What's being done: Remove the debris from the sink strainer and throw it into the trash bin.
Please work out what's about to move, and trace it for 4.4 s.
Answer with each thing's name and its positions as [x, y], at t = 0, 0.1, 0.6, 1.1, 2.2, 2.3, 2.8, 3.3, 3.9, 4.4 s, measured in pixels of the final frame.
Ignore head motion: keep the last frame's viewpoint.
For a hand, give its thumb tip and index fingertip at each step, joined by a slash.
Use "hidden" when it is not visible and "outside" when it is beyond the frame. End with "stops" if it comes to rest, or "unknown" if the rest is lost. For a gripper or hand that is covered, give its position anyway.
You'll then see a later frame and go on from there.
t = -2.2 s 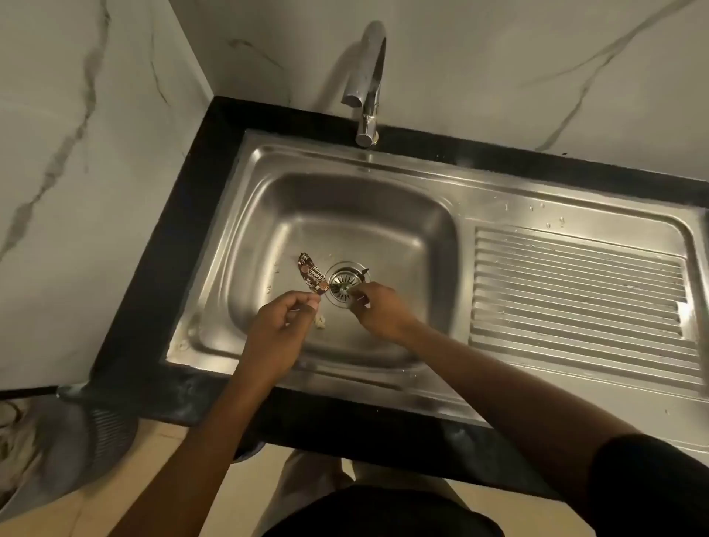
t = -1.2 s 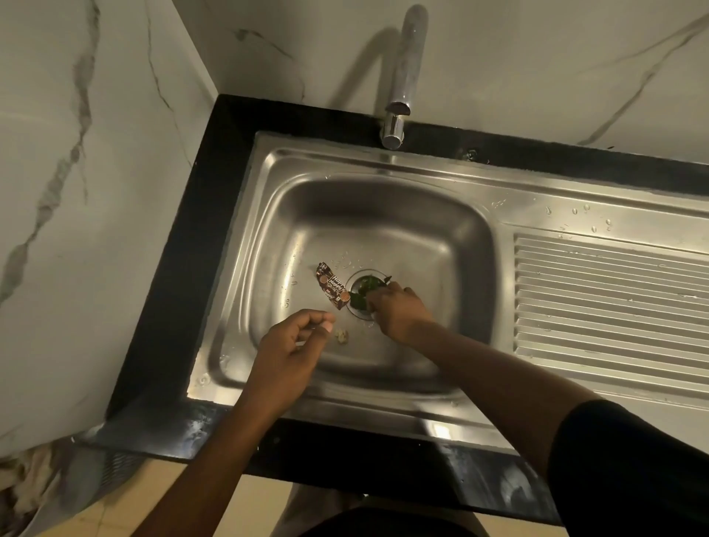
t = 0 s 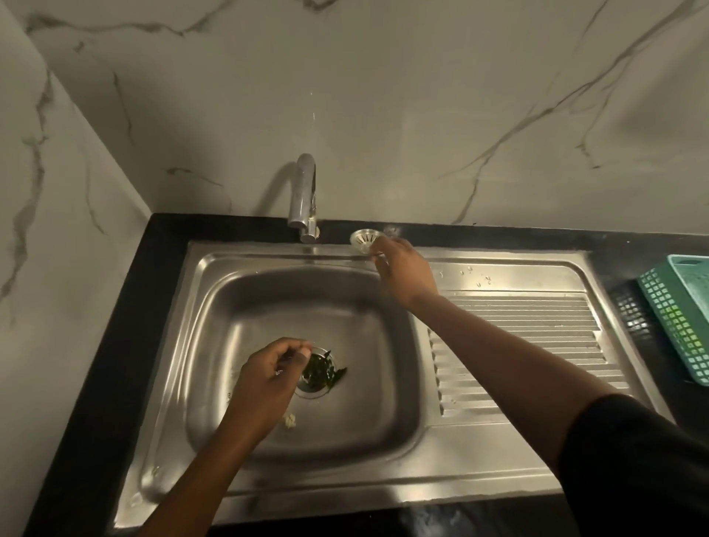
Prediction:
green leaves and wrapper debris: [320, 373] [320, 373] [320, 373] [320, 373] [311, 389] [310, 390] [268, 423] [260, 372] [254, 372] [249, 397]
left hand: [304, 350]/[314, 348] [300, 350]/[312, 348] [281, 351]/[294, 351] [277, 353]/[288, 353] [259, 382]/[270, 378] [258, 383]/[268, 379] [244, 384]/[254, 379] [228, 392]/[238, 387] [219, 411]/[229, 405] [202, 435]/[214, 424]
right hand: [377, 260]/[373, 253] [381, 256]/[378, 247] [382, 258]/[379, 251] [347, 311]/[337, 302] [329, 388]/[321, 385] [324, 386]/[319, 384] [284, 427]/[283, 421] [277, 388]/[274, 370] [270, 368]/[270, 366] [274, 383]/[272, 384]

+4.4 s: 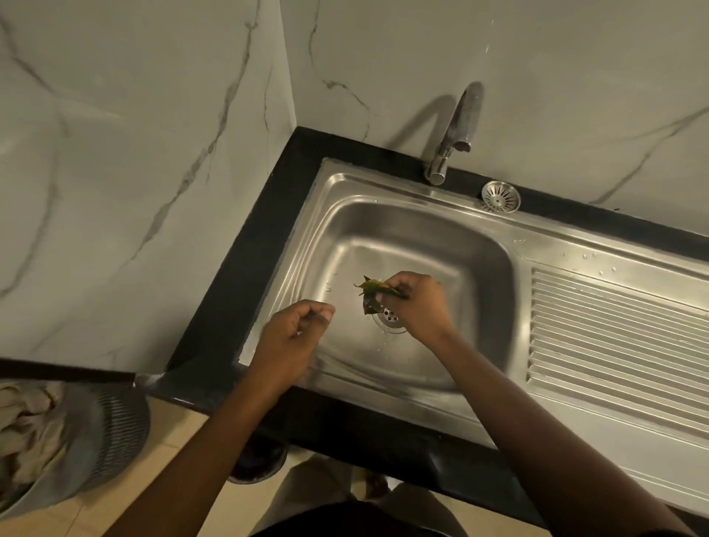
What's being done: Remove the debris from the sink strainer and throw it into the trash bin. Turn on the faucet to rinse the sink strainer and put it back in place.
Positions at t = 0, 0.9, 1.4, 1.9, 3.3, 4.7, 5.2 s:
green leaves and wrapper debris: [377, 292] outside outside [210, 484] outside hidden hidden
left hand: [328, 311]/[337, 307] outside outside outside outside [382, 270]/[389, 263] [437, 180]/[426, 177]
right hand: [382, 297]/[382, 296] [270, 528]/outside [196, 535]/[186, 530] [232, 468]/[229, 467] outside [433, 310]/[429, 299] [448, 277]/[445, 269]

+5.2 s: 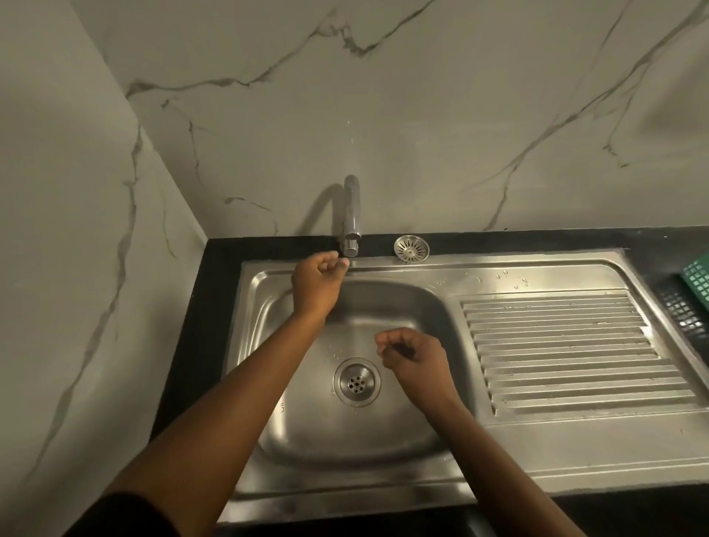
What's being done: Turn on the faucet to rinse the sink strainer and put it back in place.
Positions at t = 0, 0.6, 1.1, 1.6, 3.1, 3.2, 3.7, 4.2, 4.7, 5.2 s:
round metal sink strainer: [411, 248] [411, 248] [411, 248] [399, 257] [360, 291] [364, 290] [343, 294] [351, 293] [336, 286] [358, 295]
left hand: [347, 261]/[338, 258] [351, 242]/[348, 254] [333, 269]/[332, 262] [318, 294]/[320, 285] [342, 290]/[348, 293] [345, 291]/[349, 285] [323, 303]/[324, 299] [340, 306]/[323, 285] [312, 291]/[317, 288] [351, 299]/[348, 295]
right hand: [386, 348]/[380, 341] [392, 318]/[388, 315] [421, 255]/[431, 253] [411, 270]/[414, 261] [379, 282]/[370, 279] [388, 286]/[381, 283] [362, 283]/[355, 280] [367, 299]/[361, 280] [346, 284]/[342, 273] [383, 311]/[361, 302]

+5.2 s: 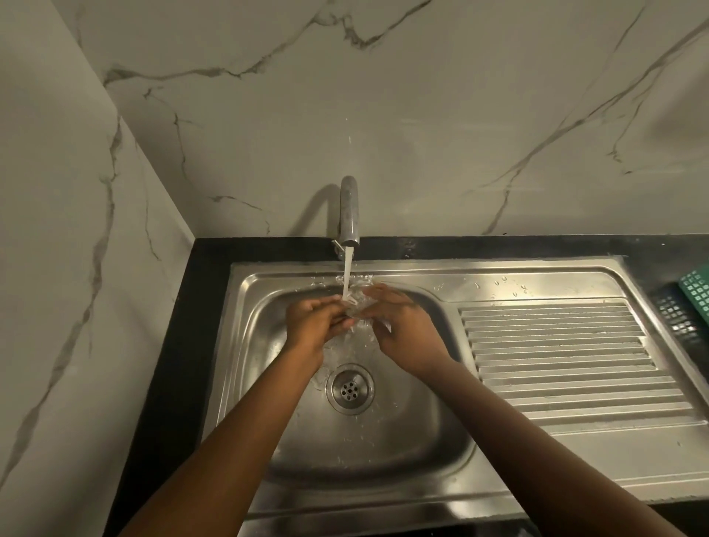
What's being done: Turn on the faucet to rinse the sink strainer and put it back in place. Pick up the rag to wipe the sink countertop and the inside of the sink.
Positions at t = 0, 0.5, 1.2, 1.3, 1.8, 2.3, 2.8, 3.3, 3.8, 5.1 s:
round metal sink strainer: [354, 302] [330, 295] [361, 332] [364, 334] [369, 340] [358, 371] [352, 389] stops
left hand: [346, 307]/[344, 302] [310, 297]/[307, 290] [325, 263]/[324, 262] [332, 256]/[331, 252] [336, 270]/[340, 253] [317, 347]/[322, 334] [308, 401]/[315, 387] [305, 405]/[312, 392] [308, 408]/[315, 395] outside
right hand: [380, 321]/[358, 310] [353, 300]/[341, 293] [382, 331]/[378, 338] [383, 335]/[379, 335] [385, 340]/[387, 338] [373, 367]/[374, 365] [368, 388]/[366, 387] [378, 387]/[372, 385] [376, 384]/[363, 390] outside

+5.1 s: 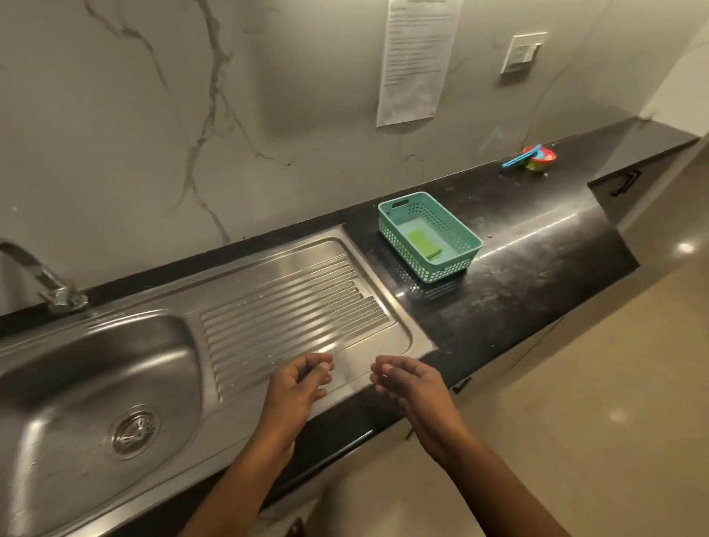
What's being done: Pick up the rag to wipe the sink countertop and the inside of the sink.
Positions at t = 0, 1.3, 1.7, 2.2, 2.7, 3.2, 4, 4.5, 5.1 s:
green rag: [423, 244] [419, 236] [422, 235] [386, 198] [343, 256] [242, 305] [214, 315] [314, 279] [220, 295]
left hand: [324, 366]/[332, 358] [356, 291]/[361, 284] [361, 280]/[365, 275] [343, 285]/[345, 278] [273, 310]/[276, 303] [220, 331]/[227, 323] [168, 349]/[175, 341] [190, 339]/[197, 332] [156, 360]/[164, 353]
right hand: [388, 370]/[378, 363] [415, 244]/[421, 234] [414, 248]/[419, 242] [375, 209]/[378, 201] [337, 283]/[338, 259] [256, 334]/[237, 312] [217, 351]/[220, 321] [326, 289]/[326, 282] [217, 325]/[223, 300]

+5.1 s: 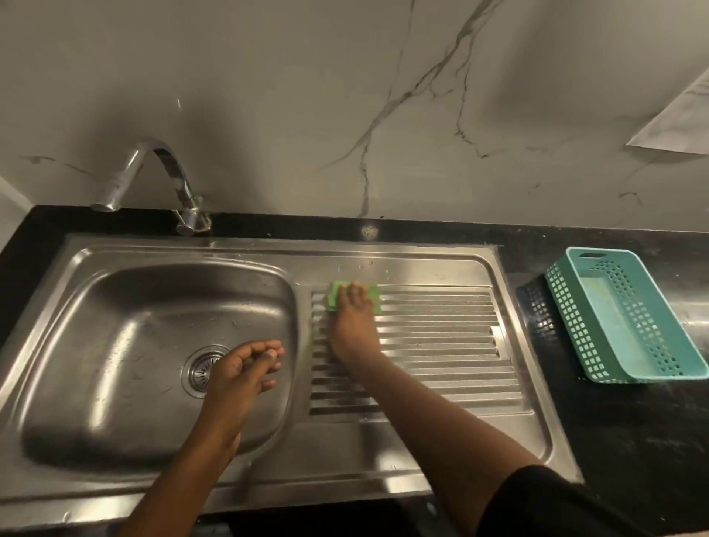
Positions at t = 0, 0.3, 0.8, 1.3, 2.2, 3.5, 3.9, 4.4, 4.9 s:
green rag: [352, 296] [320, 310] [479, 304] [327, 314] [449, 270] [481, 292] [326, 305] [448, 322] [382, 337]
left hand: [270, 353]/[279, 346] [263, 351]/[272, 344] [282, 350]/[290, 342] [278, 350]/[287, 343] [279, 343]/[289, 337] [288, 347]/[298, 341] [272, 353]/[283, 347] [279, 372]/[290, 364] [296, 420]/[306, 410]
right hand: [330, 317]/[343, 287] [327, 335]/[315, 309] [475, 317]/[476, 304] [314, 338]/[317, 308] [431, 275]/[446, 262] [474, 308]/[475, 289] [307, 335]/[312, 298] [441, 349]/[440, 318] [359, 369]/[370, 327]

